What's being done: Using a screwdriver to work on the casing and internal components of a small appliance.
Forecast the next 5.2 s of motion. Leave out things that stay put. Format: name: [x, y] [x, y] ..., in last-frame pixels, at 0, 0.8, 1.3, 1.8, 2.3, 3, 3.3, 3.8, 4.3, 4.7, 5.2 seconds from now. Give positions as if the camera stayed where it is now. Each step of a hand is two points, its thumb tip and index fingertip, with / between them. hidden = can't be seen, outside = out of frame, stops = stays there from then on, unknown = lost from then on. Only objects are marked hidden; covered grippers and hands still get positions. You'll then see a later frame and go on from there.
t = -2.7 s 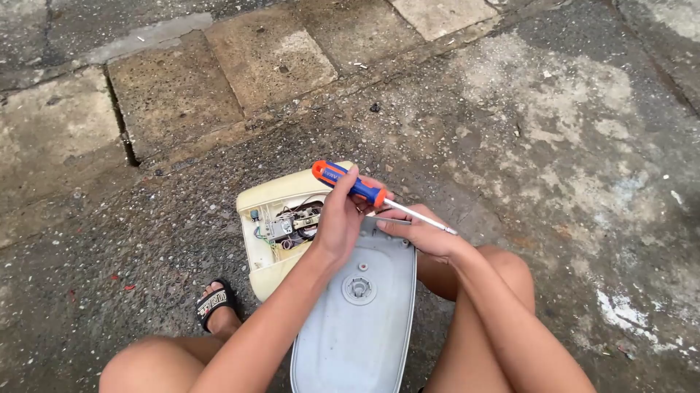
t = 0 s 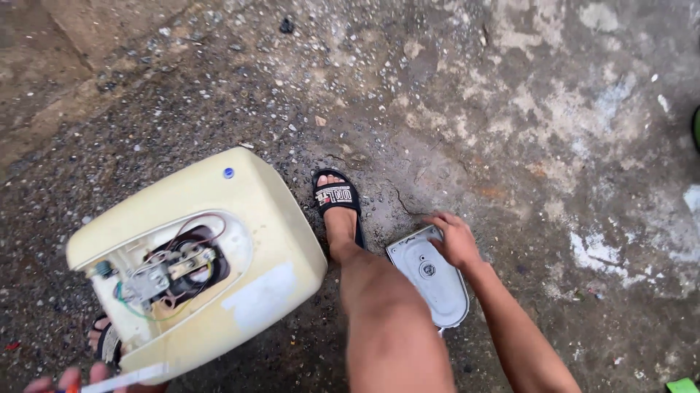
orange and blue screwdriver: hidden [37, 295] [41, 289] [58, 275] [75, 268] [64, 273] [44, 287] [36, 288] [32, 290] [26, 293] [43, 281]
right hand: [430, 241]/[424, 221] [35, 296]/outside [0, 288]/outside [17, 299]/[9, 268] [38, 292]/[62, 269] [33, 292]/[54, 273] [20, 316]/outside outside [4, 316]/outside outside outside

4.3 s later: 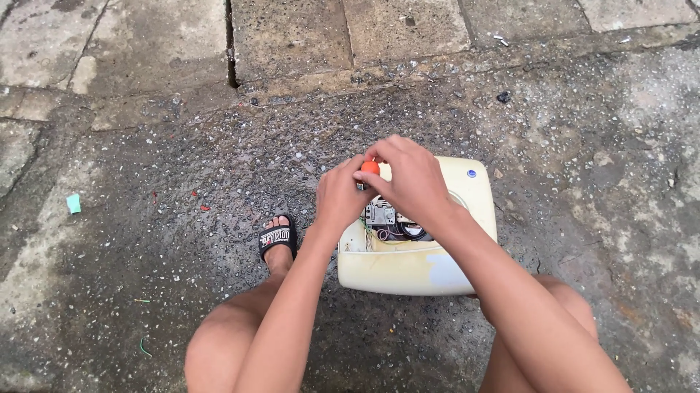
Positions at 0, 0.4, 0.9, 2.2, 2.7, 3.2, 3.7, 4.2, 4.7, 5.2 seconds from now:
right hand: [365, 178]/[368, 161] [364, 180]/[366, 158] [364, 175]/[359, 167] [368, 173]/[354, 158] [368, 172]/[357, 151] [363, 176]/[359, 157] [367, 176]/[356, 148] [363, 178]/[358, 147] [366, 177]/[356, 148] [376, 161]/[371, 130]

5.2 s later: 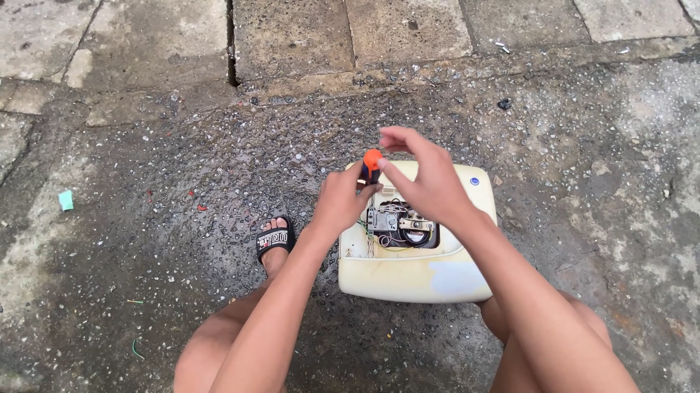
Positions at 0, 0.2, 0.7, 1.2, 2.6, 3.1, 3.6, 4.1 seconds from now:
orange and blue screwdriver: [371, 169] [363, 159] [323, 144] [305, 155] [370, 199] [373, 203] stops
left hand: [374, 188]/[370, 176] [370, 175]/[361, 162] [329, 140]/[323, 139] [307, 153]/[306, 155] [378, 214]/[368, 208] [374, 218]/[371, 213] [376, 221]/[372, 213] [367, 223]/[370, 214]
right hand: [384, 166]/[380, 134] [396, 171]/[393, 148] [394, 204]/[391, 205] [568, 329]/[559, 325] [407, 218]/[405, 180] [375, 207]/[365, 188] [376, 210]/[371, 194] [368, 213]/[383, 203]

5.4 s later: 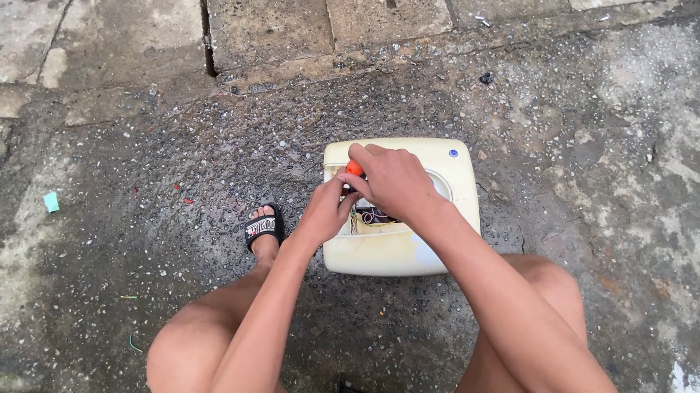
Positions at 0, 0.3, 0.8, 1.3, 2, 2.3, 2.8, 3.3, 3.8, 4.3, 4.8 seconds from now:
orange and blue screwdriver: [353, 171] [352, 175] [351, 180] hidden hidden hidden hidden hidden [356, 190] hidden hidden
left hand: [351, 195]/[352, 177] [350, 198]/[349, 182] [347, 203]/[349, 193] [362, 216]/[351, 206] [347, 209]/[351, 201] [361, 212]/[358, 198] [359, 210]/[359, 204] [366, 207]/[359, 199] [365, 208]/[360, 202] [369, 209]/[365, 198] [361, 202]/[365, 192]
right hand: [346, 176]/[361, 166] [346, 178]/[361, 169] [342, 186]/[362, 177] [356, 209]/[345, 199] [351, 200]/[352, 180] [359, 202]/[362, 180] [360, 197]/[367, 175] [363, 187]/[370, 174] [359, 201]/[369, 170] [351, 188]/[370, 178] [356, 171]/[371, 172]

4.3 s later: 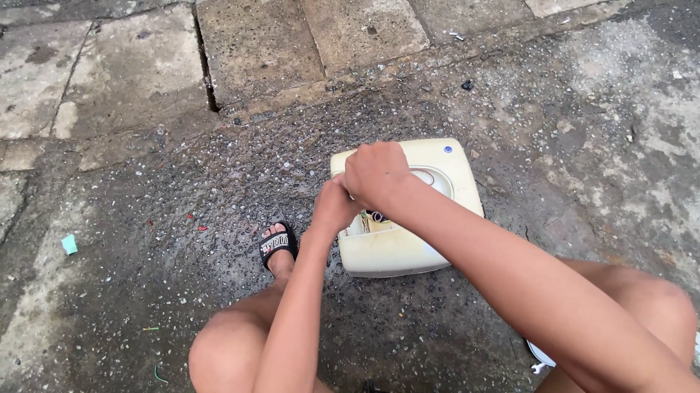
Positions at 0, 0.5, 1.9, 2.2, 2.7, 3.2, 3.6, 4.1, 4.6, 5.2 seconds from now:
orange and blue screwdriver: hidden hidden hidden hidden hidden [351, 183] [346, 172] [340, 167] [321, 208] [371, 177]
left hand: [366, 199]/[362, 190] [359, 192]/[361, 184] [365, 194]/[358, 184] [364, 194]/[359, 186] [366, 193]/[362, 179] [364, 190]/[361, 184] [364, 168]/[356, 166] [352, 163]/[342, 159] [331, 212]/[325, 210] [387, 186]/[377, 175]
right hand: [348, 178]/[364, 168] [351, 163]/[365, 163] [350, 170]/[359, 155] [353, 170]/[360, 160] [355, 184]/[356, 156] [383, 180]/[378, 138] [397, 213]/[395, 193] [621, 244]/[617, 239] [514, 319]/[513, 317] [630, 195]/[627, 190]

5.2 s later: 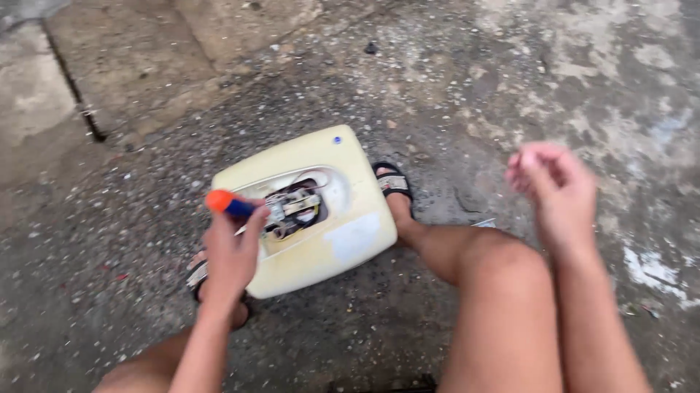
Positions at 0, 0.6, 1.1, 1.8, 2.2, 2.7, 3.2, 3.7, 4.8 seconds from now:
orange and blue screwdriver: [238, 209] [264, 188] [264, 185] [289, 180] hidden hidden hidden hidden hidden
left hand: [259, 214]/[247, 204] [279, 187]/[275, 186] [281, 186]/[278, 186] [304, 199]/[293, 195] [303, 198]/[285, 198] [309, 208]/[301, 199] [307, 207]/[294, 200] [302, 207]/[289, 204] [304, 204]/[287, 201]
right hand: [519, 166]/[516, 160] [296, 166]/[283, 154] [318, 163]/[308, 156] [273, 183]/[303, 179] [285, 184]/[303, 172] [298, 200]/[293, 194] [296, 184]/[308, 183] [284, 200]/[299, 178] [288, 191]/[302, 170]

